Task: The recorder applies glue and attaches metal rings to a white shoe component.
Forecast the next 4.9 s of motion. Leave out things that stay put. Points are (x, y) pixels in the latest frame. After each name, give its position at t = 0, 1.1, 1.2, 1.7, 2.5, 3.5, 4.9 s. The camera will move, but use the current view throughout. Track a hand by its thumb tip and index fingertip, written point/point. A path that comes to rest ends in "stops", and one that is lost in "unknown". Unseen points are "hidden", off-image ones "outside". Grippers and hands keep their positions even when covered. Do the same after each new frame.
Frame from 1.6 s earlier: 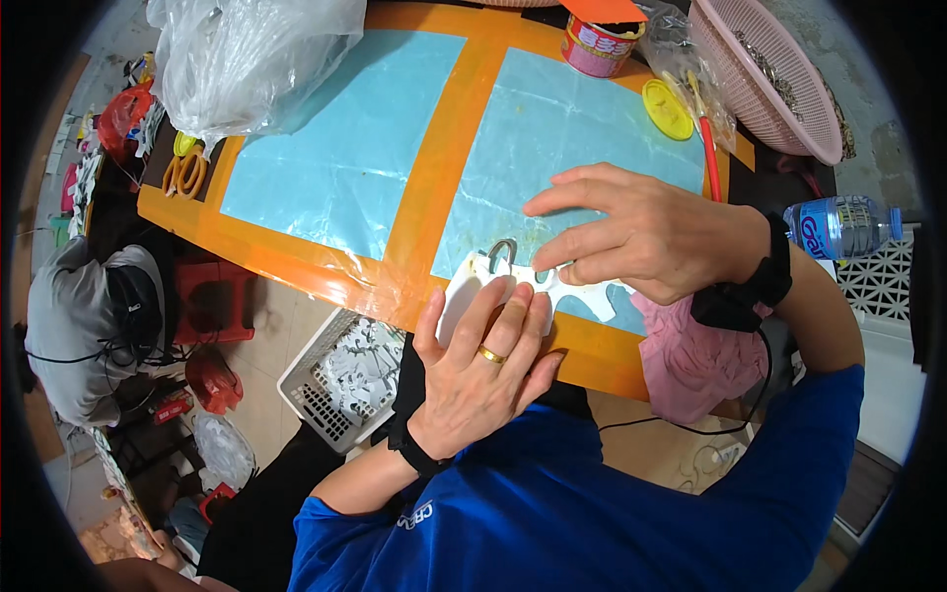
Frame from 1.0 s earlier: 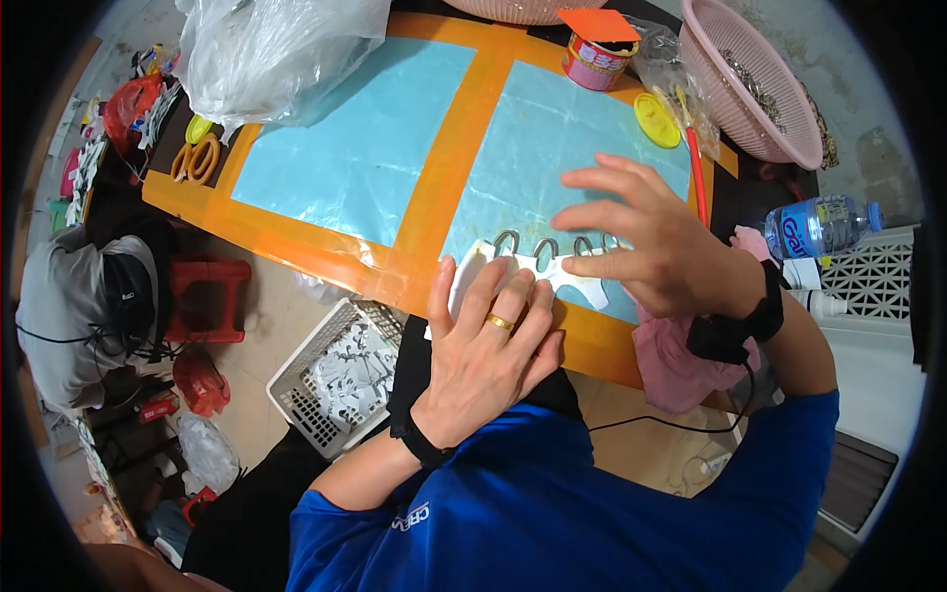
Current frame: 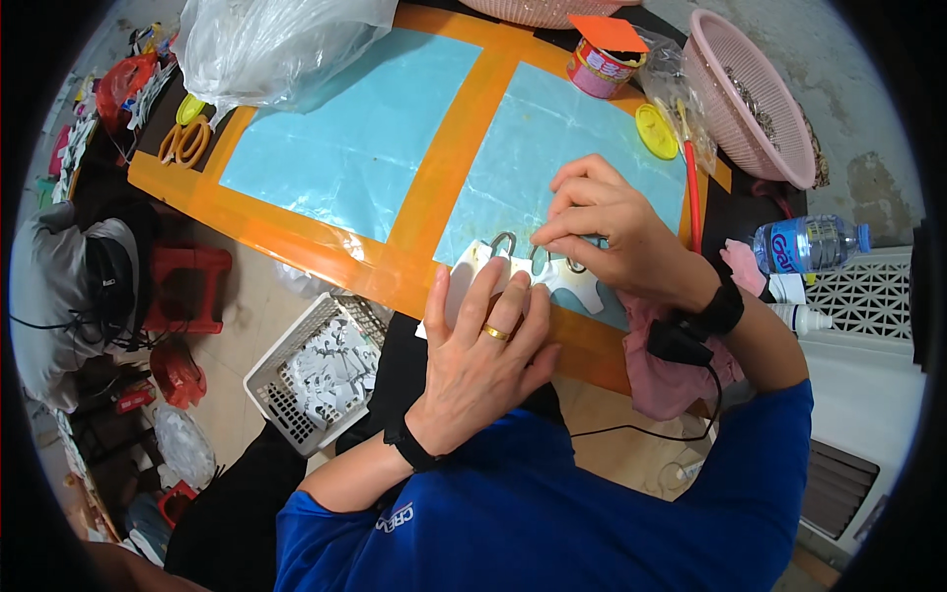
left hand: (543, 347)/(543, 288) (555, 351)/(563, 280) (556, 350)/(564, 280) (557, 353)/(558, 287) (559, 361)/(555, 285) (521, 299)/(533, 252) (556, 304)/(572, 290)
right hand: (556, 243)/(547, 239) (544, 241)/(557, 236) (543, 239)/(553, 235) (545, 255)/(548, 248) (554, 267)/(508, 242) (596, 267)/(575, 237) (599, 254)/(573, 221)

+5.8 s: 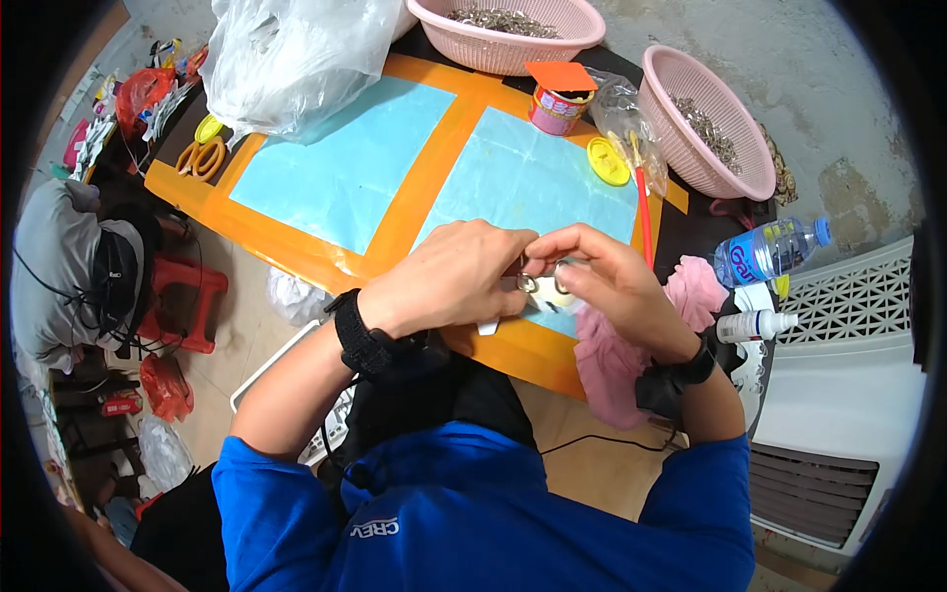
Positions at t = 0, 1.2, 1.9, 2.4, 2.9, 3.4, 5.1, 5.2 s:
white shoe component: (506, 293) (491, 308) (491, 304) (486, 302) (493, 297) (496, 294) (476, 280) (476, 281)
left hand: (520, 300)/(519, 264) (518, 305)/(523, 279) (525, 308)/(525, 284) (516, 298)/(515, 263) (521, 285)/(540, 231) (517, 280)/(550, 199) (515, 344)/(527, 305) (516, 343)/(526, 304)
right hand: (551, 290)/(532, 248) (546, 310)/(538, 231) (546, 309)/(540, 234) (542, 305)/(542, 243) (549, 274)/(539, 265) (540, 278)/(540, 268) stops

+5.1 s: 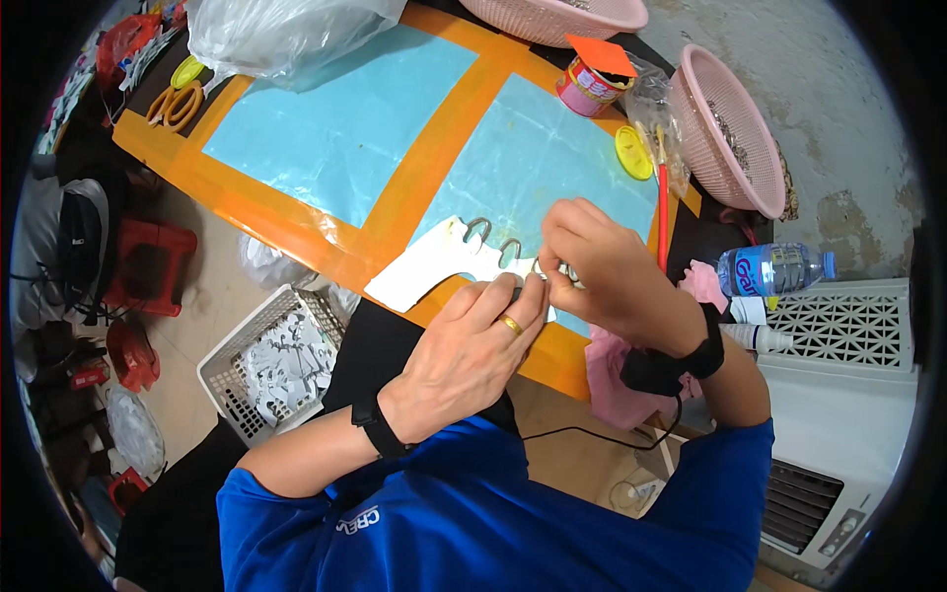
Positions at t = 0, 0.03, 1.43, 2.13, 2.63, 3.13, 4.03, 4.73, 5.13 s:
white shoe component: (482, 263) (483, 264) (484, 260) (485, 253) (506, 273) stops
left hand: (518, 335)/(536, 296) (518, 335)/(535, 295) (494, 338)/(537, 275) (502, 298)/(539, 249) (493, 257)/(550, 238) (505, 265)/(528, 254) (491, 279)/(522, 265) (446, 289)/(508, 273) (497, 273)/(536, 260)
right hand: (550, 270)/(559, 263) (549, 271)/(559, 264) (554, 303)/(543, 275) (561, 326)/(552, 287) (555, 324)/(542, 284) (549, 325)/(548, 289) (552, 326)/(546, 286) stops

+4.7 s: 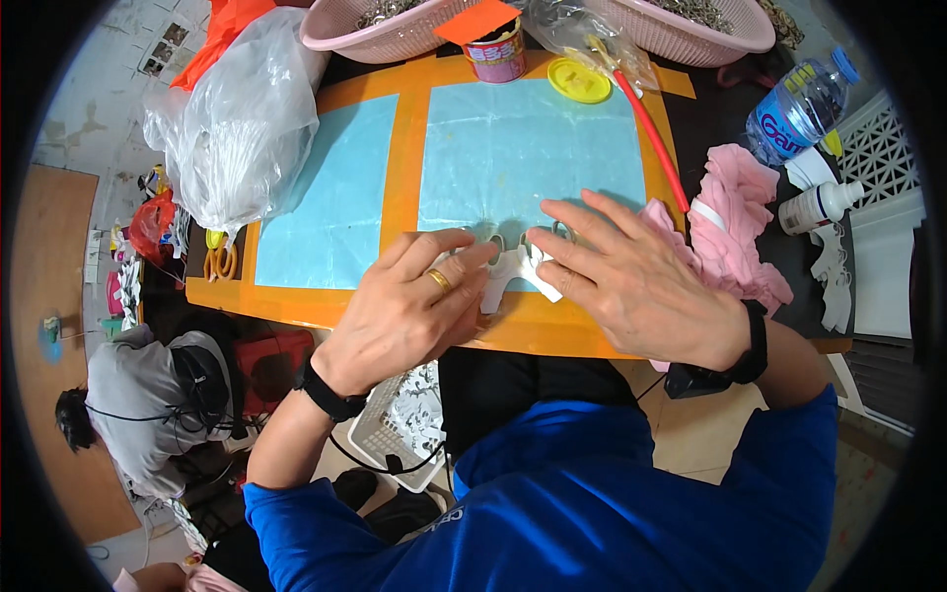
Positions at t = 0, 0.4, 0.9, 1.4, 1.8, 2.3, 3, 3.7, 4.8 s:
left hand: (466, 304)/(502, 269) (501, 271)/(524, 244) (495, 296)/(518, 262) (492, 317)/(517, 272) (505, 309)/(523, 260) (521, 317)/(536, 266) (528, 313)/(540, 263) (535, 311)/(538, 264) (534, 306)/(540, 265)
right hand: (583, 296)/(554, 262) (584, 294)/(554, 260) (579, 295)/(553, 262) (581, 293)/(551, 259) (586, 290)/(554, 262) (593, 270)/(561, 261) (568, 247)/(564, 236) (594, 253)/(571, 246) (587, 266)/(575, 255)

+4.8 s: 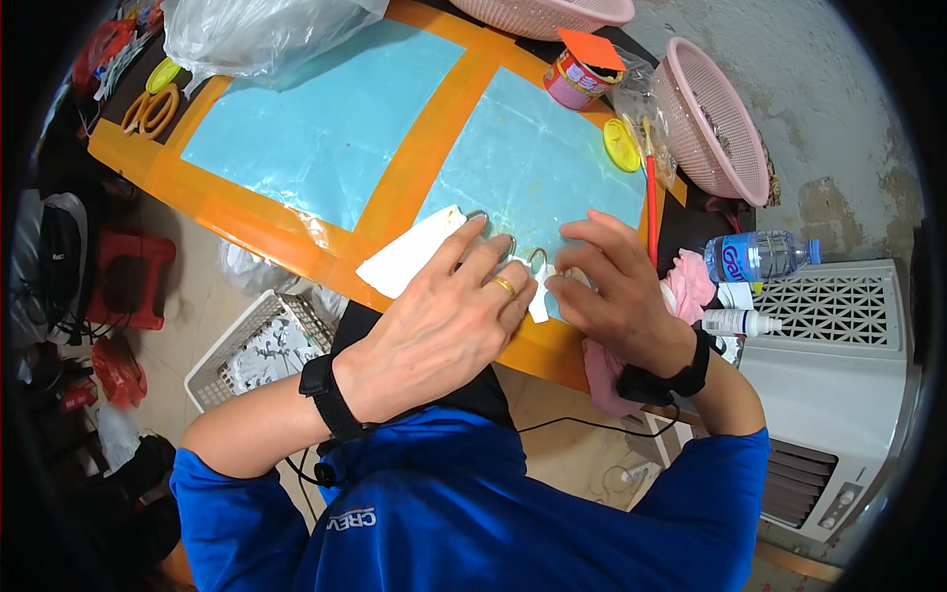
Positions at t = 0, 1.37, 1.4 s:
left hand: (502, 316)/(526, 281) (491, 287)/(514, 268) (492, 287)/(515, 269)

